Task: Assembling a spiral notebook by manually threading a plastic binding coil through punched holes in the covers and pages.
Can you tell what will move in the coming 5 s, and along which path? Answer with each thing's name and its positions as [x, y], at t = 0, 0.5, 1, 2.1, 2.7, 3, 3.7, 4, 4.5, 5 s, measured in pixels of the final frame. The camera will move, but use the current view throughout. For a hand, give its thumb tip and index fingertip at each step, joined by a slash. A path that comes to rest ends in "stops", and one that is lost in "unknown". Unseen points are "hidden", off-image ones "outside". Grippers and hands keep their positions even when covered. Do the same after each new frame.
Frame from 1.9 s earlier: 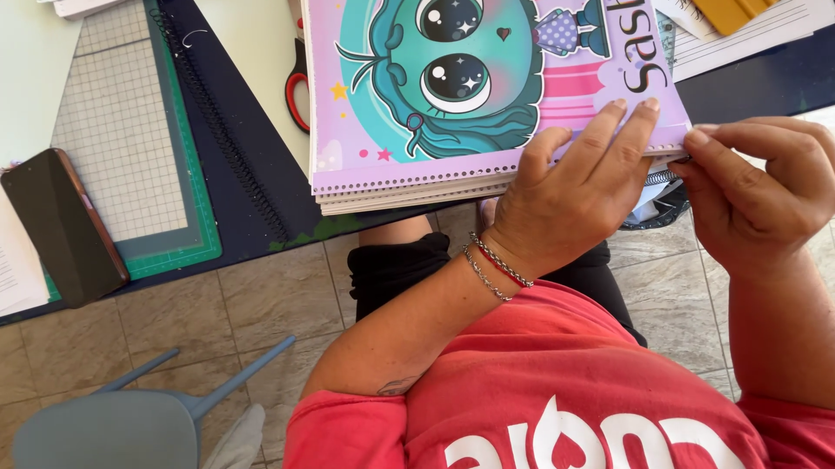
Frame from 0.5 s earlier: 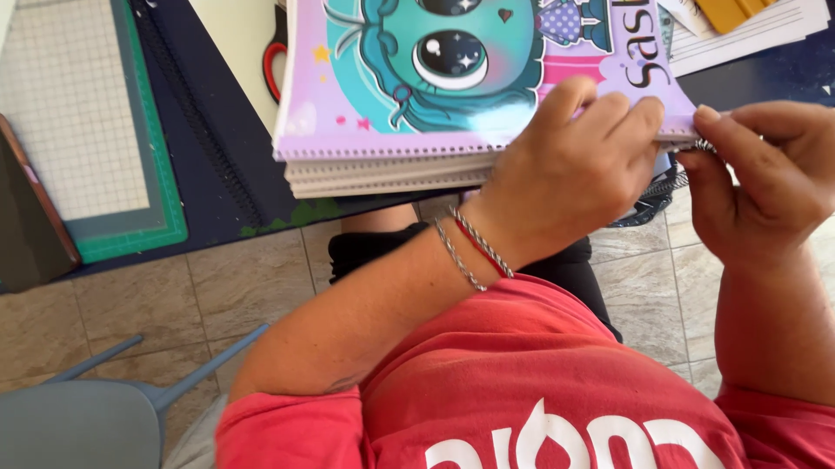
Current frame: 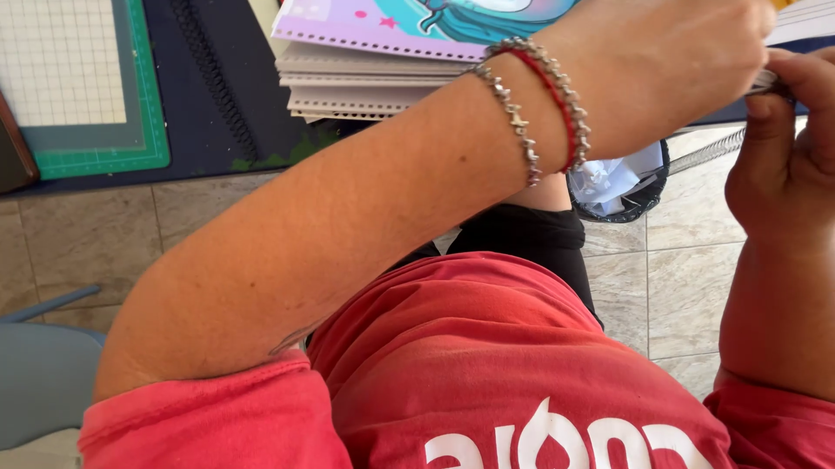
purple Sasha notebook (covers and punched pages): [444, 33] [466, 45] [385, 59] outside outside outside outside outside outside outside
black plastic binding coil: [715, 147] [761, 126] [664, 156] outside outside outside outside outside outside outside
left hand: [696, 45]/[694, 74] [717, 85]/[692, 123] [697, 54]/[704, 105] [696, 39]/[653, 45] outside outside outside outside outside outside
right hand: [773, 92]/[769, 57] [757, 110]/[763, 85] [739, 106]/[729, 91] [831, 73]/outside outside outside outside outside outside outside

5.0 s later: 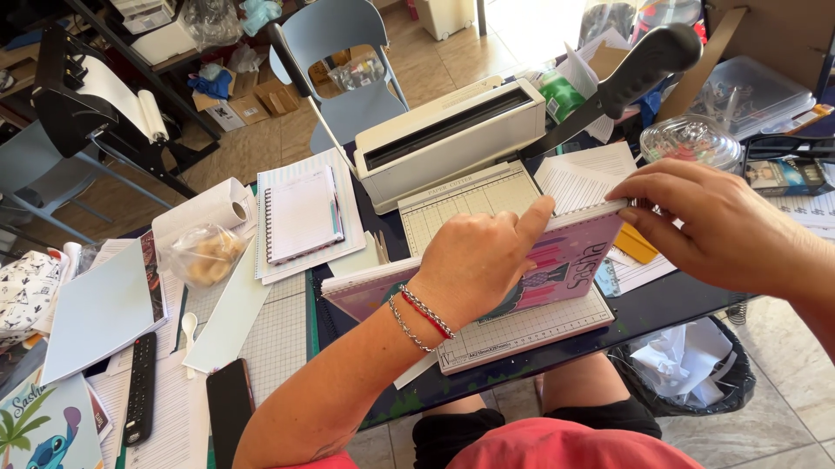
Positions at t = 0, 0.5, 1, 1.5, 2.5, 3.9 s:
purple Sasha notebook (covers and punched pages): [515, 280] [510, 280] [510, 283] [499, 278] [495, 295] [501, 311]
black plastic binding coil: [737, 310] hidden hidden hidden hidden [646, 427]
left hand: [531, 264]/[544, 201] [529, 266]/[546, 217] [518, 245]/[539, 220] [525, 253]/[549, 197] [534, 311]/[531, 328] [443, 403]/[398, 366]
right hand: [632, 213]/[615, 195] [626, 211]/[615, 195] [628, 211]/[603, 196] [616, 199]/[608, 193] [622, 352]/[617, 330] [602, 334]/[605, 304]

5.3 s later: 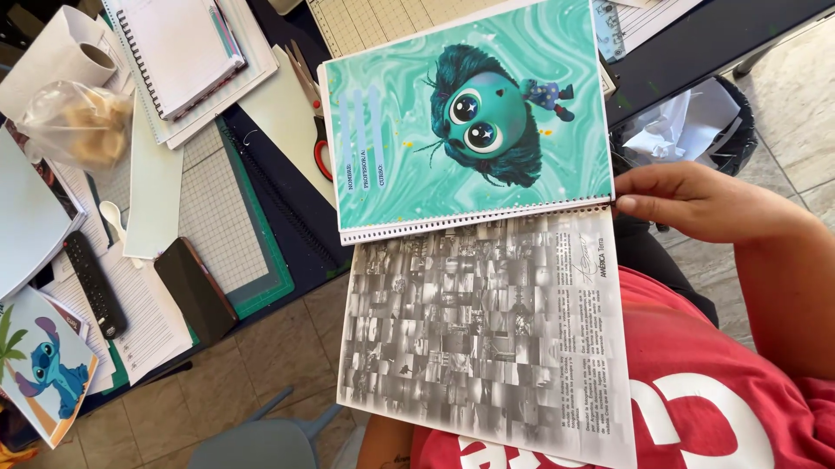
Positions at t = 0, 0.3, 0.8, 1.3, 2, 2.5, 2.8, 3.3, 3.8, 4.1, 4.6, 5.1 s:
purple Sasha notebook (covers and punched pages): [476, 215] [476, 217] [470, 187] [461, 142] [487, 139] [530, 65] [518, 78] [517, 88] [516, 106] [465, 125] [455, 141] [522, 109]
black plastic binding coil: hidden hidden hidden hidden [599, 285] [569, 286] [546, 287] [509, 289] [508, 285] [491, 270] [488, 270] [528, 274]
left hand: [380, 282]/[360, 273] [395, 280]/[355, 266] [356, 264]/[288, 250] [390, 240]/[313, 195] [350, 130]/[344, 85] [525, 193]/[470, 113] [530, 239]/[468, 145] [539, 214]/[478, 148] [468, 183]/[446, 145] [436, 203]/[443, 210] [431, 212]/[439, 222] [477, 194]/[461, 144]
right hand: [624, 208]/[592, 202] [616, 202]/[587, 203] [616, 223]/[591, 199] [587, 139]/[605, 120] [561, 188]/[539, 176] [534, 187]/[528, 182] [609, 191]/[674, 102] [636, 141]/[663, 46] [521, 163]/[553, 56] [540, 196]/[530, 166] [537, 200]/[526, 187] [637, 125]/[620, 103]

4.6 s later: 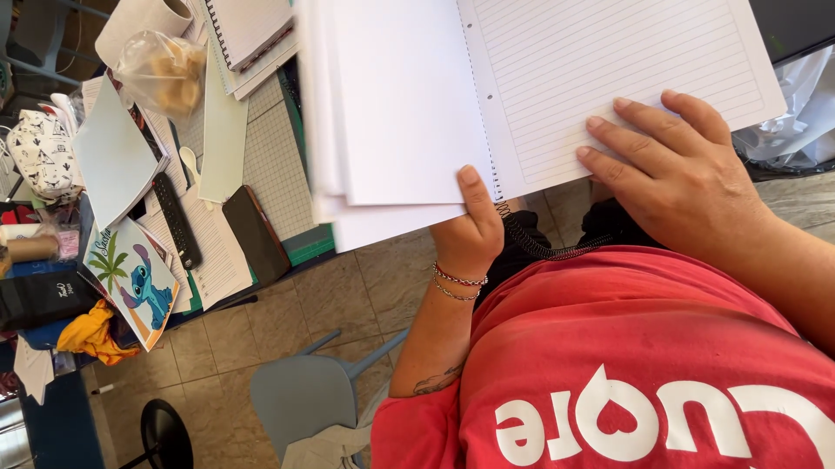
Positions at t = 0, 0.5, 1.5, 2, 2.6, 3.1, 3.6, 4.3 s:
purple Sasha notebook (covers and punched pages): [509, 98] [592, 62] [344, 108] [329, 124] [433, 77] [463, 106] [462, 115] [487, 126]
black plastic binding coil: [528, 241] [572, 250] [489, 249] [520, 250] [599, 250] [630, 269] [624, 269] [646, 273]
left hand: [473, 175]/[482, 186] [528, 159]/[512, 101] [385, 192]/[364, 173] [392, 222]/[402, 197] [446, 184]/[469, 155] [536, 217]/[523, 189] [539, 223]/[530, 194] [438, 277]/[380, 207]
right hand: [595, 169]/[584, 154] [737, 87]/[720, 57] [497, 203]/[485, 194] [516, 230]/[483, 213] [568, 214]/[545, 220] [586, 228]/[565, 224] [586, 206]/[567, 230] [608, 188]/[594, 147]

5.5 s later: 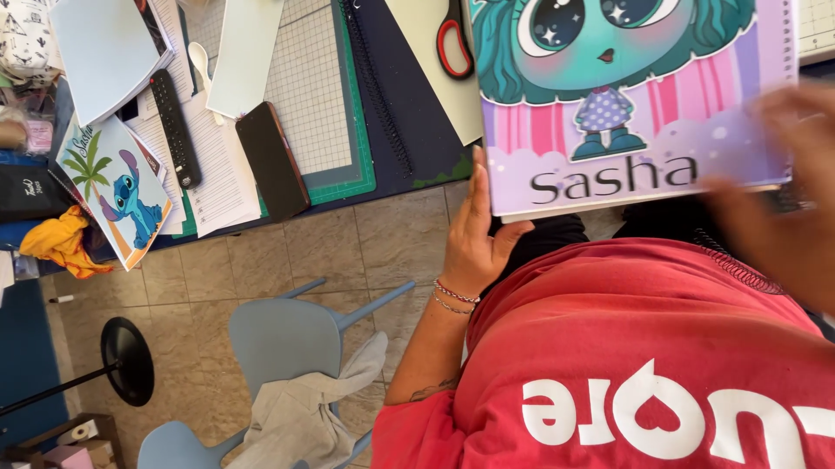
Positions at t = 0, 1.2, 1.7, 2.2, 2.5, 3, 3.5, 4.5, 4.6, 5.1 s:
purple Sasha notebook (covers and punched pages): [626, 72] [595, 78] [605, 81] [663, 35] [674, 45] [665, 34] [665, 55] [652, 48] [652, 46] [649, 41]
black plastic binding coil: hidden hidden [678, 279] [832, 274] outside outside outside [824, 229] [821, 227] [801, 230]
left hand: [531, 228]/[482, 171] [550, 227]/[493, 170] [559, 228]/[517, 182] [567, 221]/[538, 175] [596, 222]/[563, 174] [492, 209]/[493, 153] [522, 75]/[479, 32] [511, 35]/outside [507, 34]/outside [501, 11]/outside

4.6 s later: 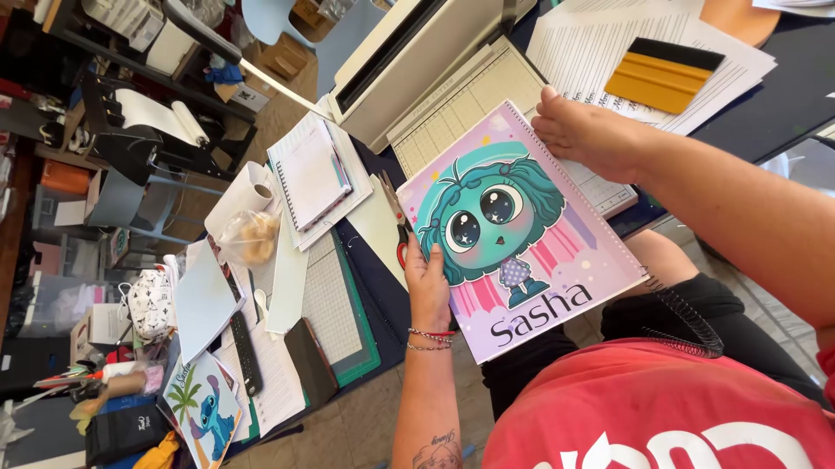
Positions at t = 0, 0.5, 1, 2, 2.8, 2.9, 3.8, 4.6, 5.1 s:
purple Sasha notebook (covers and punched pages): [518, 232] [517, 229] [497, 215] [483, 205] [466, 217] [464, 223] [460, 227] [456, 221] [436, 223]
black plastic binding coil: [689, 317] [685, 321] [691, 322] [679, 303] [668, 323] [660, 327] [652, 339] [661, 314] [647, 317]
left hand: [435, 245]/[414, 227] [428, 234]/[408, 219] [407, 222]/[399, 209] [406, 215]/[380, 192] [403, 237]/[364, 207] [400, 239]/[362, 209] [396, 242]/[365, 208] [398, 245]/[349, 225] [401, 252]/[355, 229]
right hand: [549, 89]/[535, 114] [550, 85]/[538, 108] [525, 139]/[537, 101] [504, 150]/[508, 91] [494, 159]/[464, 171] [493, 166]/[467, 185] [495, 176]/[474, 196] [506, 189]/[488, 151] [487, 219]/[461, 193]

